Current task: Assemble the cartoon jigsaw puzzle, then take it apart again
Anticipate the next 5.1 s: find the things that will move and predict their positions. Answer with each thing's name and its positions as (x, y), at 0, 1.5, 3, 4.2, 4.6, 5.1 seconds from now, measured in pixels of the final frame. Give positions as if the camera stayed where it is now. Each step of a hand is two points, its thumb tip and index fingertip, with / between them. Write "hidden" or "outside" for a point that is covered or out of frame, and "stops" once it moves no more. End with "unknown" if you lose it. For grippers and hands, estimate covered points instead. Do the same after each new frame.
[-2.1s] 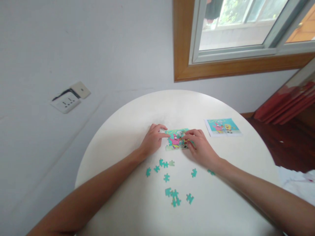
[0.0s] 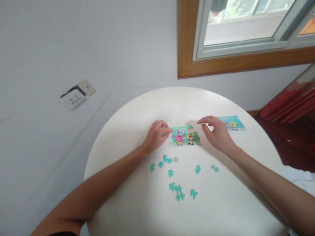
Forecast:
teal jigsaw piece: (161, 164) (161, 163) (173, 139) stops
left hand: (170, 131)/(174, 132) (158, 165)/(162, 165) (171, 138)/(171, 138) (172, 139)/(173, 137) (171, 138)/(172, 137) (164, 136)/(173, 141)
right hand: (204, 125)/(197, 125) (202, 127)/(197, 127) (201, 127)/(196, 127) (199, 130)/(194, 129) stops

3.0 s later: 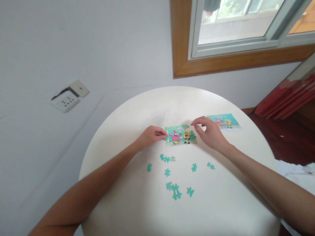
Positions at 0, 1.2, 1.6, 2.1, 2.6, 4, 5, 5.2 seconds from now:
teal jigsaw piece: (162, 157) (162, 157) (162, 157) (162, 157) (162, 157) (162, 157) (173, 139) (175, 139)
left hand: (168, 138)/(168, 138) (169, 138)/(169, 137) (168, 138)/(169, 136) (161, 136)/(169, 140) (160, 132)/(167, 133) (161, 158)/(164, 157) (173, 141)/(174, 141) (175, 142)/(176, 139)
right hand: (197, 126)/(191, 126) (195, 128)/(190, 128) (195, 128)/(190, 129) (195, 128)/(189, 129) (197, 128)/(193, 125) (195, 131)/(190, 131) (194, 128)/(190, 128) (188, 133)/(184, 134)

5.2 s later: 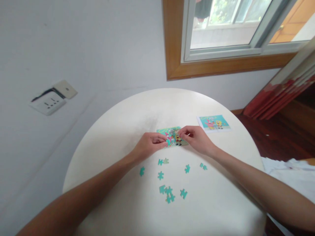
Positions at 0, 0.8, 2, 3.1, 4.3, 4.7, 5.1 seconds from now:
teal jigsaw piece: (169, 142) (186, 130) (190, 140) (188, 137) stops
left hand: (169, 144)/(169, 142) (160, 136)/(165, 136) (164, 140)/(170, 141) (166, 143)/(172, 142) (161, 137)/(167, 135) stops
right hand: (181, 135)/(178, 136) (186, 129)/(187, 129) (192, 138)/(190, 140) (191, 135)/(190, 137) (195, 134)/(192, 136) stops

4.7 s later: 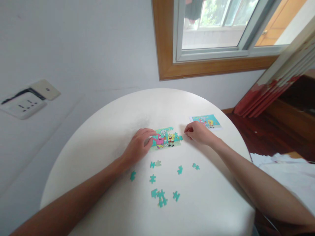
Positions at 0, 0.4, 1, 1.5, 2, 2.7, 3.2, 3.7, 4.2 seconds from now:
left hand: (152, 138)/(158, 136) (152, 139)/(159, 137) (153, 139)/(159, 139) (156, 141)/(159, 142) (157, 153)/(156, 155) (159, 164)/(160, 164) (158, 165)/(161, 166) (160, 166)/(164, 164) (162, 166)/(163, 164)

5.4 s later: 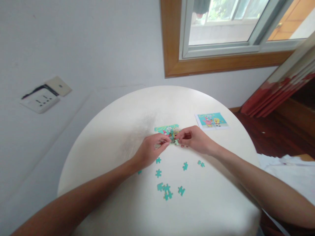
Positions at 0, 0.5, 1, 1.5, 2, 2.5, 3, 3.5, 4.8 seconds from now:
partly assembled cartoon jigsaw puzzle: (170, 133) (170, 133) (170, 133) (170, 133) (170, 133) (170, 133) (170, 133) (172, 140) (173, 140)
pale green jigsaw piece: (176, 142) (187, 139) (188, 138) (187, 139) (186, 141) (186, 141) (186, 141) (188, 145) (188, 145)
teal jigsaw piece: (166, 188) (166, 188) (166, 188) (166, 188) (166, 188) (166, 188) (166, 188) (166, 188) (183, 128)
left hand: (169, 144)/(171, 143) (166, 143)/(171, 143) (164, 139)/(169, 139) (161, 136)/(165, 136) (154, 131)/(156, 125) (163, 146)/(165, 127) (164, 150)/(168, 132) (166, 143)/(169, 128) (164, 140)/(169, 136)
right hand: (180, 141)/(179, 141) (190, 139)/(188, 140) (191, 134)/(192, 136) (188, 135)/(192, 136) (188, 131)/(192, 133) (189, 130)/(190, 133) (183, 138)/(184, 139) (168, 188)/(173, 188) (183, 130)/(182, 131)

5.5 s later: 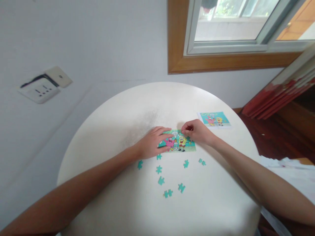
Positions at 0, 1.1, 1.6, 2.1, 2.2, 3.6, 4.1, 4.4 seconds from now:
right hand: (183, 132)/(183, 134) (183, 133)/(182, 135) (185, 128)/(183, 129) (188, 134)/(179, 136) (188, 133)/(179, 135) (191, 134)/(180, 136) (174, 166)/(172, 170) (173, 199)/(171, 195)

